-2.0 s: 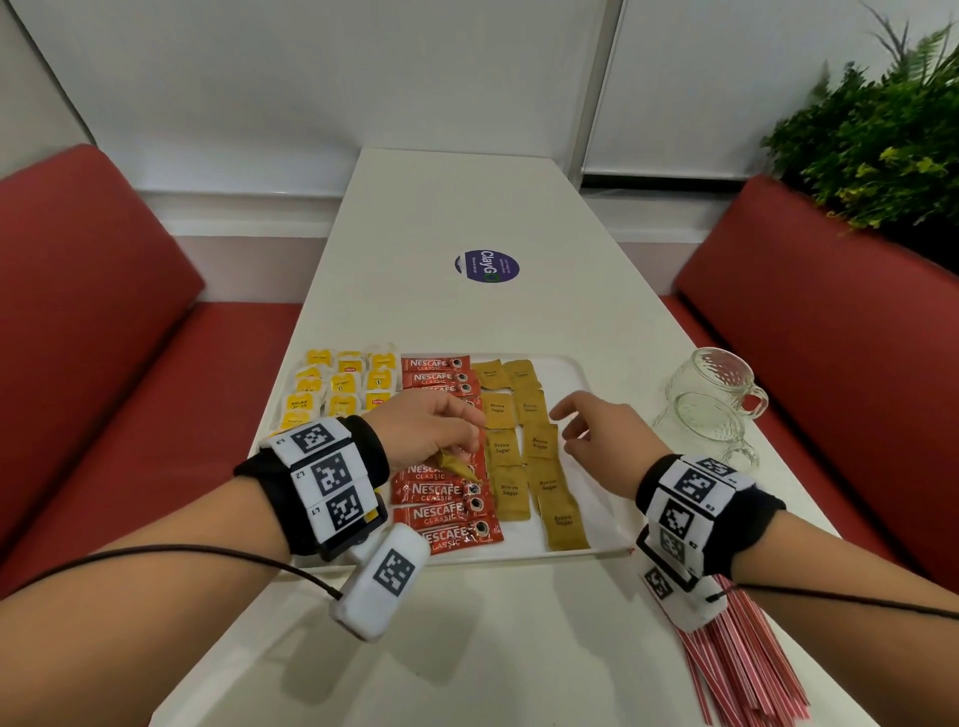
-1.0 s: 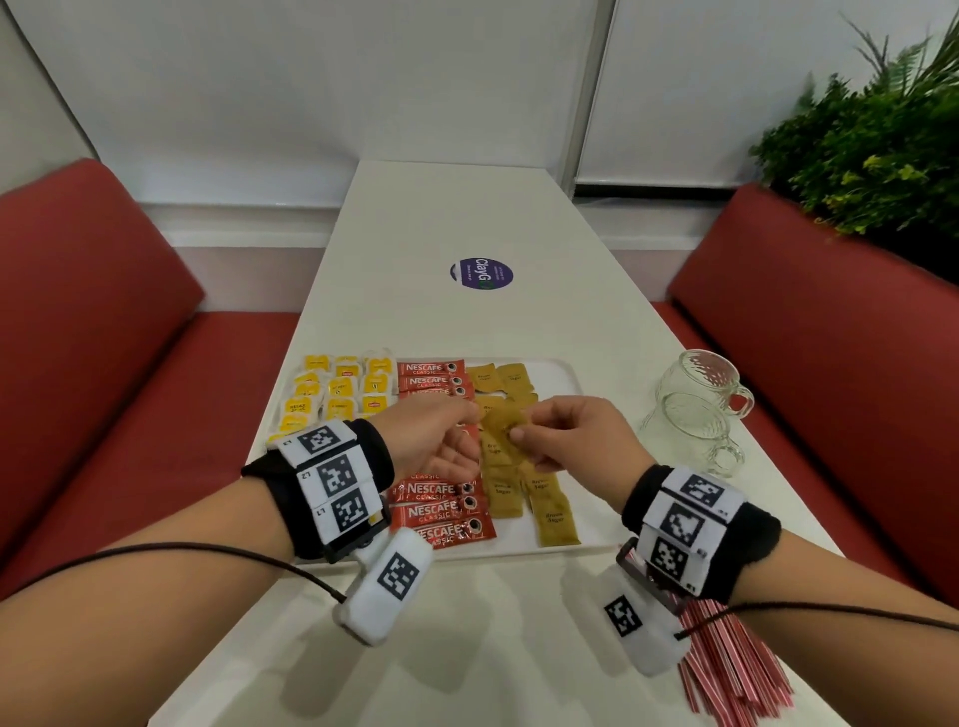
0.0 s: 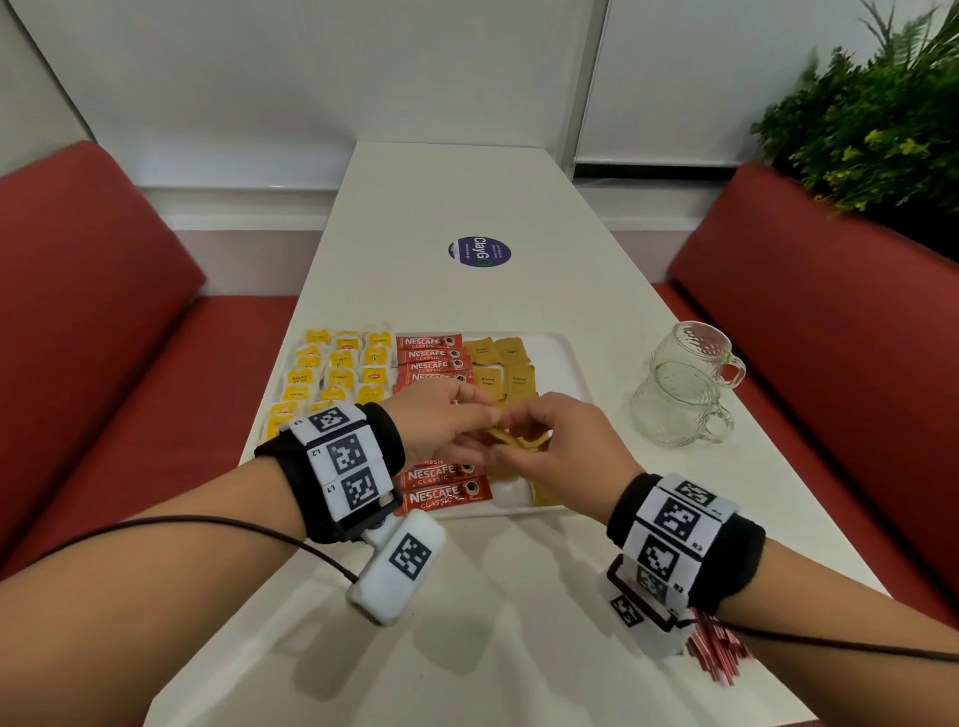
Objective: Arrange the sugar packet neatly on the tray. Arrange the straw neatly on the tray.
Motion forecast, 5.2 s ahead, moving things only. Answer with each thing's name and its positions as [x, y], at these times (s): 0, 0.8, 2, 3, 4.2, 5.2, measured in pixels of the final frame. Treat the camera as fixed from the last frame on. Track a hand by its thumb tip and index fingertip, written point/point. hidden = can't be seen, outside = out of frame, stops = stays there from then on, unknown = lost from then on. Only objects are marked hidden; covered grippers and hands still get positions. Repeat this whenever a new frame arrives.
brown sugar packet: [517, 436] [509, 468] hidden hidden hidden hidden
bunch of red straws: [715, 642] hidden [723, 583] [715, 542] [599, 524] [533, 374]
left hand: [501, 412]/[500, 406] [493, 468]/[502, 473] [694, 559]/[750, 558] [685, 521]/[689, 525] [593, 525]/[611, 527] [555, 389]/[556, 381]
right hand: [484, 450]/[489, 433] [517, 472]/[518, 452] [754, 508]/[754, 498] [768, 509]/[760, 505] [572, 438]/[534, 439] [564, 398]/[558, 358]

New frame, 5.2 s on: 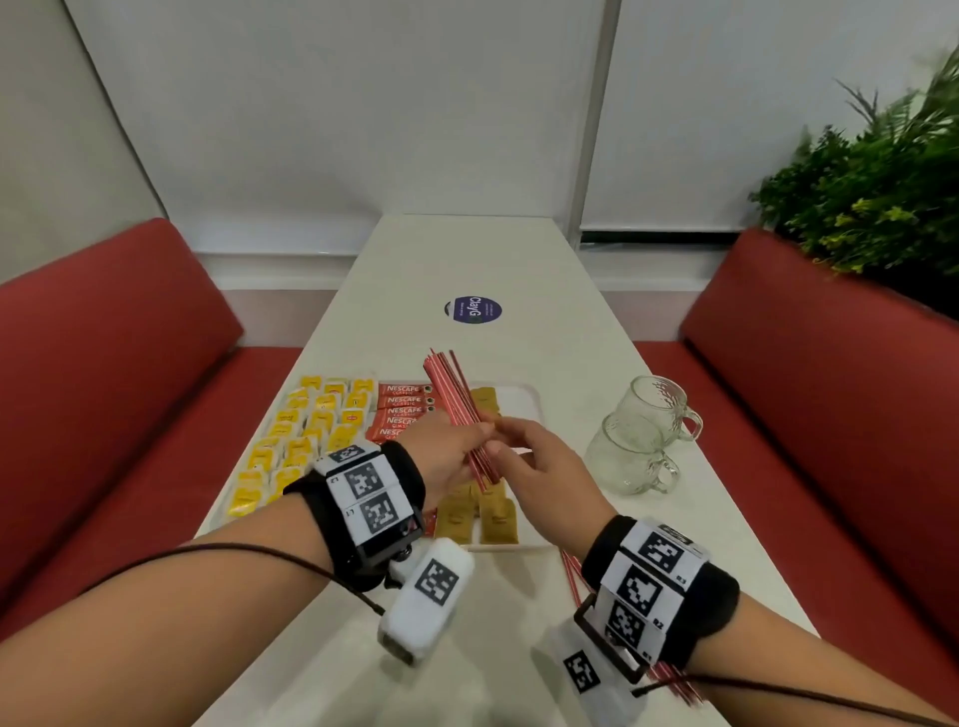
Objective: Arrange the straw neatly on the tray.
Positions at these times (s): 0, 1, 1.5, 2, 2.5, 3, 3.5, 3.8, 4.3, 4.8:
bunch of red straws: [462, 415] [525, 400] [520, 411] [516, 427] [520, 435] [520, 437] [527, 441] [515, 417] stops
bunch of red straws: [575, 577] [575, 577] [575, 577] [575, 577] [575, 577] [575, 577] [575, 577] [575, 577] [643, 610] [645, 600]
left hand: [492, 431]/[499, 425] [514, 392]/[519, 393] [510, 405]/[509, 392] [498, 376]/[509, 384] [513, 368]/[524, 359] [512, 377]/[528, 373] [505, 394]/[526, 406] [563, 454]/[587, 447] [604, 610]/[642, 581] [620, 583]/[619, 570]
right hand: [489, 437]/[493, 403] [519, 415]/[519, 430] [521, 429]/[530, 429] [520, 433]/[522, 425] [530, 459]/[507, 460] [529, 448]/[508, 449] [563, 418]/[534, 418] [611, 517]/[616, 508] [618, 631]/[652, 602] [661, 603]/[656, 600]

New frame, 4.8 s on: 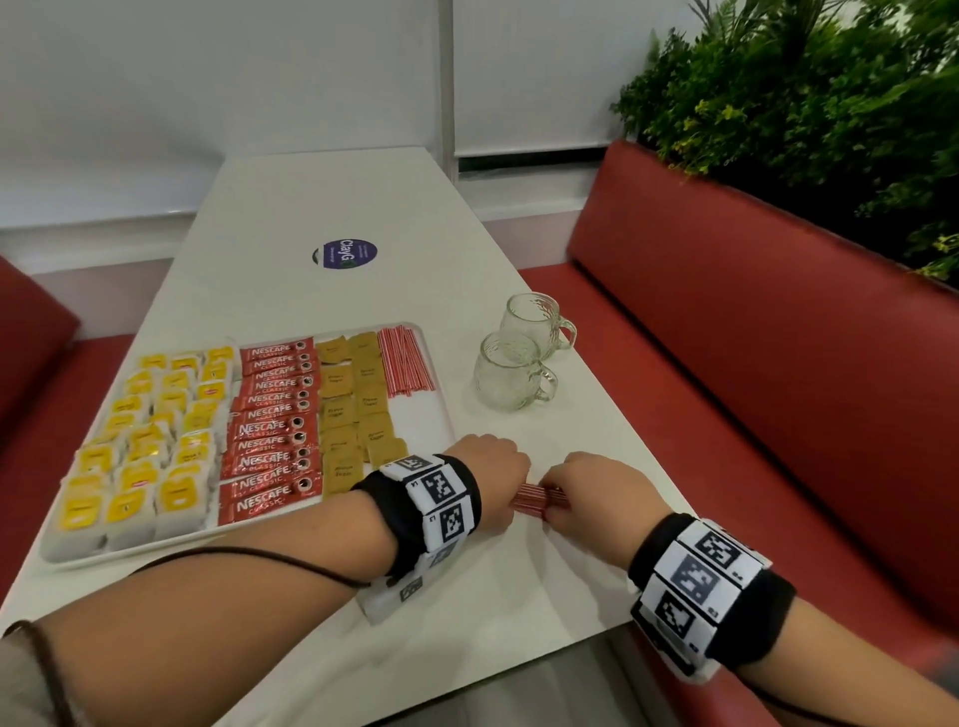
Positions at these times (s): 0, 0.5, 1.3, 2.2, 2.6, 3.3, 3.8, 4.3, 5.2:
bunch of red straws: [530, 499] [530, 502] [503, 493] [444, 492] [434, 488] [425, 457] [411, 382] [411, 394] [415, 423]
left hand: [512, 490]/[512, 479] [502, 495]/[506, 473] [477, 495]/[484, 475] [470, 467]/[472, 448] [461, 495]/[468, 500] [418, 450]/[414, 444] [382, 397]/[394, 387] [394, 396]/[395, 394] [394, 405]/[410, 404]
right hand: [547, 498]/[544, 497] [538, 497]/[536, 492] [516, 502]/[515, 483] [386, 438]/[420, 436] [388, 458]/[415, 455] [411, 468]/[428, 449] [421, 404]/[436, 415] [416, 419]/[433, 414] [420, 426]/[432, 427]

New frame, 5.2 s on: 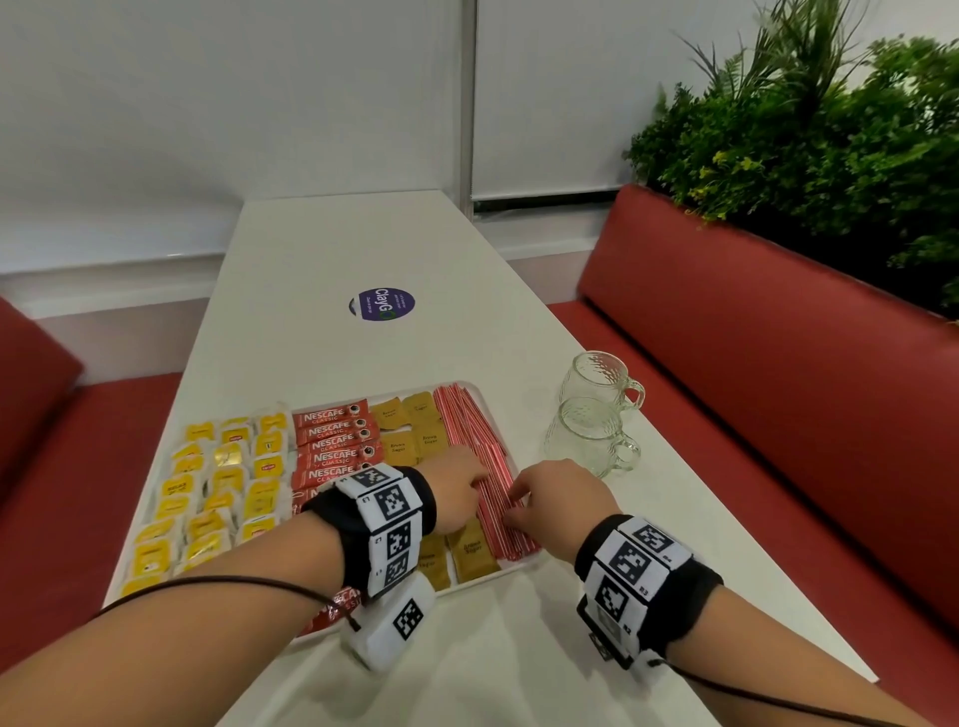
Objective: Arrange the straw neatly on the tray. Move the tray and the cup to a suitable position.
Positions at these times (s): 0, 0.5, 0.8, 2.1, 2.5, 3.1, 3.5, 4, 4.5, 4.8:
white tray of sachets: [336, 496] [336, 496] [336, 496] [336, 496] [349, 502] [348, 493] [342, 473] [315, 403] [333, 391] [333, 393]
left hand: [473, 481]/[483, 476] [470, 452]/[479, 413] [474, 443]/[492, 418] [94, 649]/[101, 603] [79, 679]/[97, 664] [99, 633]/[109, 625] [99, 617]/[119, 610] [111, 501]/[121, 492] [156, 468]/[168, 464] [158, 466]/[170, 461]
right hand: [504, 506]/[512, 504] [512, 495]/[509, 488] [518, 497]/[511, 495] [557, 510]/[547, 491] [562, 515]/[553, 515] [538, 521]/[538, 494] [531, 496]/[525, 478] [479, 422]/[476, 419] [480, 405]/[483, 400] [480, 407]/[483, 402]

